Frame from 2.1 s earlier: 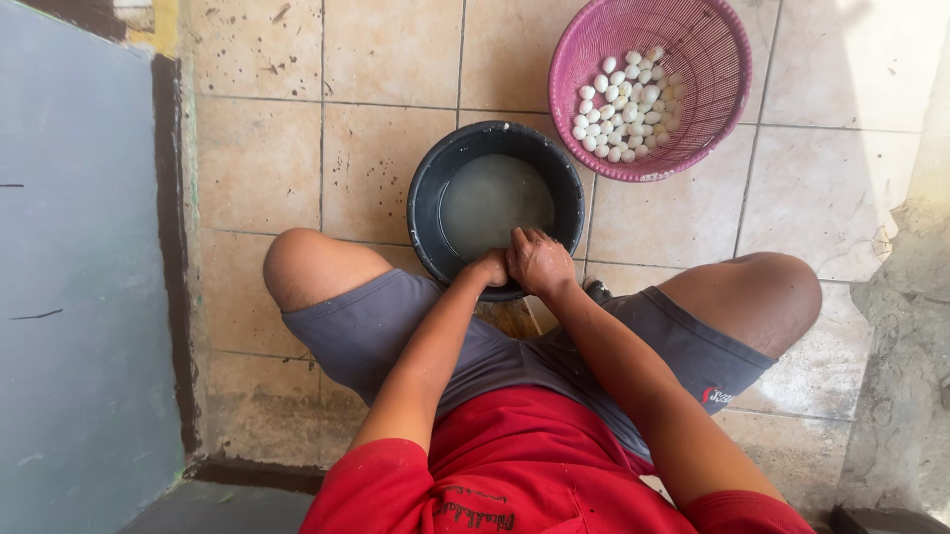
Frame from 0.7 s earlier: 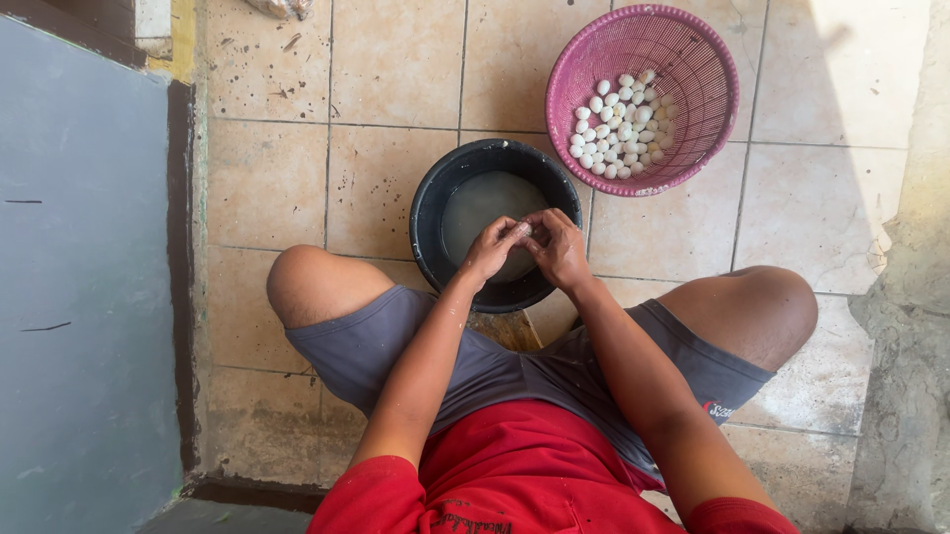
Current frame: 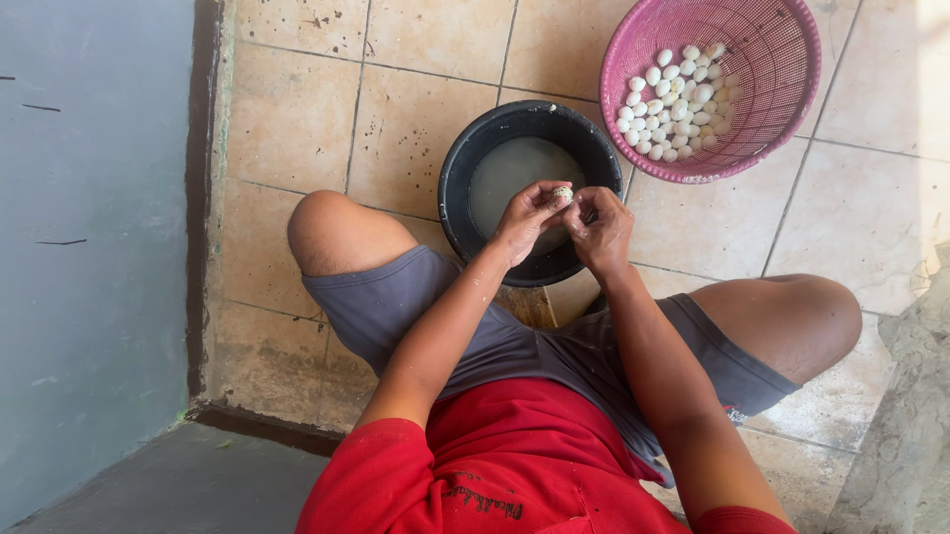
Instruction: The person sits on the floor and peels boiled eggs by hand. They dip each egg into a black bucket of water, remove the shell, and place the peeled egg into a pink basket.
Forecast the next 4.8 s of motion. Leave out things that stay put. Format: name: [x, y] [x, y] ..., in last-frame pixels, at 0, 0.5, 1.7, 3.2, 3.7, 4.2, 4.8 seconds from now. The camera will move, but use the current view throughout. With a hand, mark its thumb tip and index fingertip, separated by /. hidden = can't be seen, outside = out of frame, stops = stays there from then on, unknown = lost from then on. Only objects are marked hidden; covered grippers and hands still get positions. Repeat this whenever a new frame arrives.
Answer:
small boiled egg: [563, 194] [565, 195] [564, 188] [554, 194] [563, 189] [531, 185] hidden
left hand: [562, 200]/[568, 187] [567, 200]/[575, 186] [560, 191]/[568, 175] [563, 201]/[569, 176] [562, 188]/[571, 171] [523, 187]/[537, 173] [523, 223]/[518, 224]
right hand: [570, 204]/[578, 201] [577, 199]/[580, 195] [578, 194]/[582, 195] [569, 198]/[572, 194] [580, 189]/[580, 190] [586, 189]/[585, 186] [548, 240]/[548, 227]

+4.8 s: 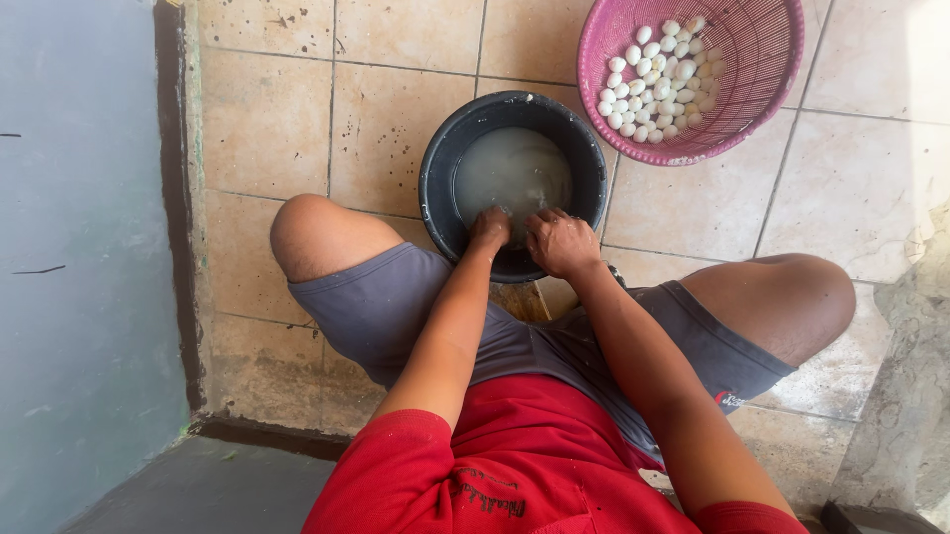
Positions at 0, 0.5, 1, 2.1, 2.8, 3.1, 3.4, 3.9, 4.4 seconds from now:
left hand: [507, 215]/[502, 216] [521, 145]/[548, 172] [526, 146]/[530, 146] [515, 234]/[519, 230] [526, 202]/[522, 212] [539, 190]/[545, 196] [542, 178]/[540, 186] [543, 183]/[537, 192] [544, 189]/[534, 187]
right hand: [532, 235]/[532, 222] [534, 241]/[542, 230] [529, 233]/[533, 225] [530, 229]/[535, 219] [532, 233]/[537, 210] [535, 213]/[535, 189] [538, 197]/[537, 175] [550, 198]/[536, 179] [772, 238]/[798, 201]

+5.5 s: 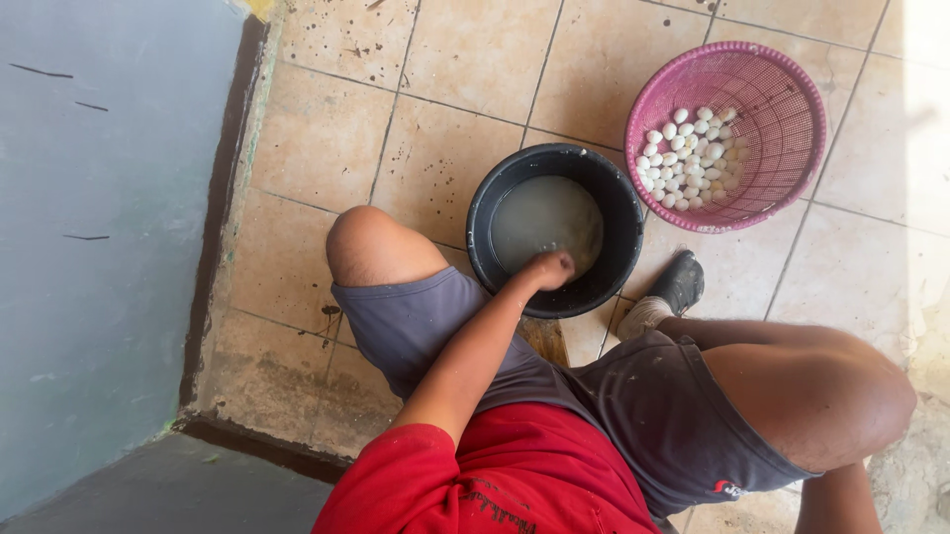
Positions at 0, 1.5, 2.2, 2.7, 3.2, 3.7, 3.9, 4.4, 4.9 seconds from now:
left hand: [576, 266]/[572, 265] [575, 276]/[561, 270] [588, 215]/[602, 219] [594, 211]/[598, 205] [595, 200]/[602, 171] [603, 212]/[617, 193] [601, 215]/[617, 194] [606, 209]/[612, 183] [587, 195]/[598, 164]
right hand: [798, 363]/[803, 364] [622, 233]/[662, 218] [594, 247]/[591, 217] [603, 228]/[595, 202] [606, 211]/[610, 194] [615, 206]/[624, 204] [615, 217]/[618, 209] [625, 202]/[621, 205] [631, 203]/[628, 200]

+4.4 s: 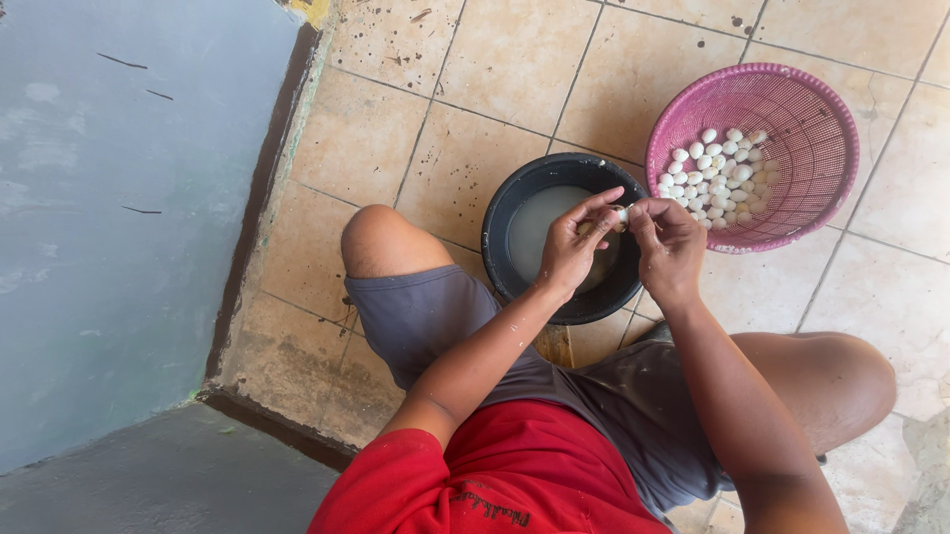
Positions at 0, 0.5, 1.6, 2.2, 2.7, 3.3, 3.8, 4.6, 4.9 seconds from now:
small boiled egg: [617, 215] [603, 192] [606, 198] [614, 207] [602, 213] [611, 212] stops
left hand: [616, 214]/[624, 191] [599, 200]/[611, 173] [607, 204]/[614, 193] [610, 210]/[626, 192] [605, 211]/[622, 197] [609, 214]/[621, 206] [607, 213]/[621, 205] [613, 215]/[625, 201] [606, 207]/[621, 200]
right hand: [634, 208]/[631, 211] [640, 210]/[638, 207] [626, 213]/[637, 203] [630, 214]/[629, 218] [612, 221]/[618, 208] [628, 215]/[631, 217] stops

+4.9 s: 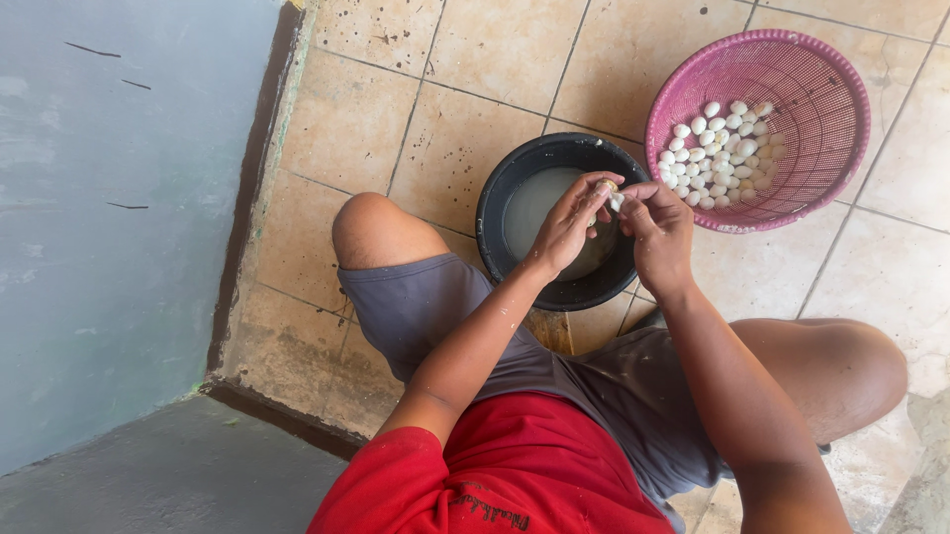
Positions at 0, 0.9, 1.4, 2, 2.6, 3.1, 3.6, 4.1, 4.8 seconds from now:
left hand: [605, 189]/[621, 181] [599, 193]/[611, 179] [608, 206]/[623, 188] [602, 209]/[617, 180] [590, 194]/[603, 178] [596, 204]/[603, 184] [602, 204]/[611, 186] [600, 206]/[618, 188] [607, 195]/[618, 180]
right hand: [627, 198]/[622, 199] [603, 212]/[612, 193] [624, 204]/[628, 202] [614, 205]/[620, 198] [630, 192]/[631, 195] [615, 199]/[618, 192] [617, 198]/[618, 195] [624, 198]/[620, 204] [615, 202]/[617, 191]

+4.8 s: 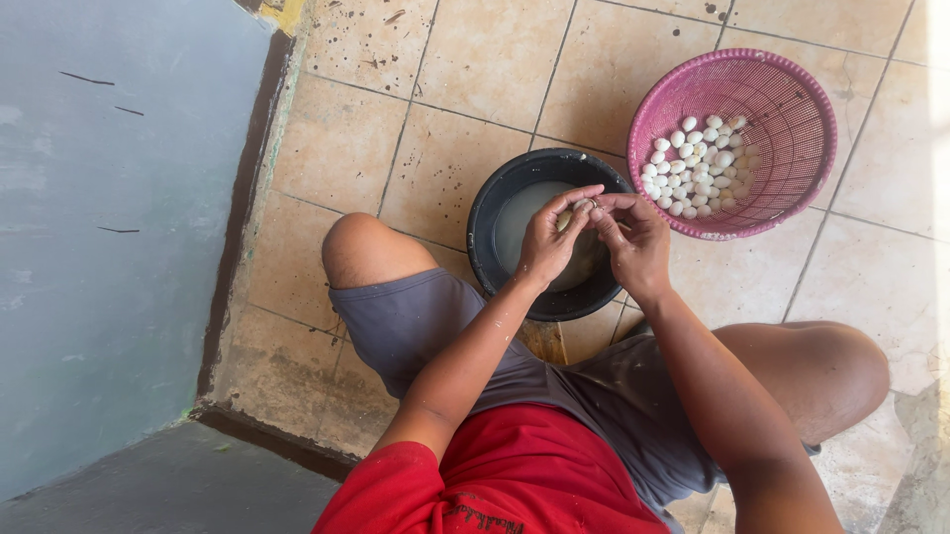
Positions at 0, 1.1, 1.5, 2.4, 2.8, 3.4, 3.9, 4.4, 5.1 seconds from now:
left hand: [590, 206]/[599, 191] [539, 244]/[540, 243] [538, 276]/[537, 274] [606, 219]/[607, 195] [570, 277]/[556, 280] [560, 289]/[567, 288] [550, 265]/[548, 258] [552, 248]/[548, 246] [564, 211]/[559, 221]
right hand: [597, 212]/[599, 201] [570, 264]/[570, 240] [568, 279]/[571, 256] [573, 307]/[572, 281] [574, 304]/[573, 276] [594, 296]/[583, 280] [589, 317]/[582, 281] [569, 273]/[570, 264] [560, 227]/[566, 207]

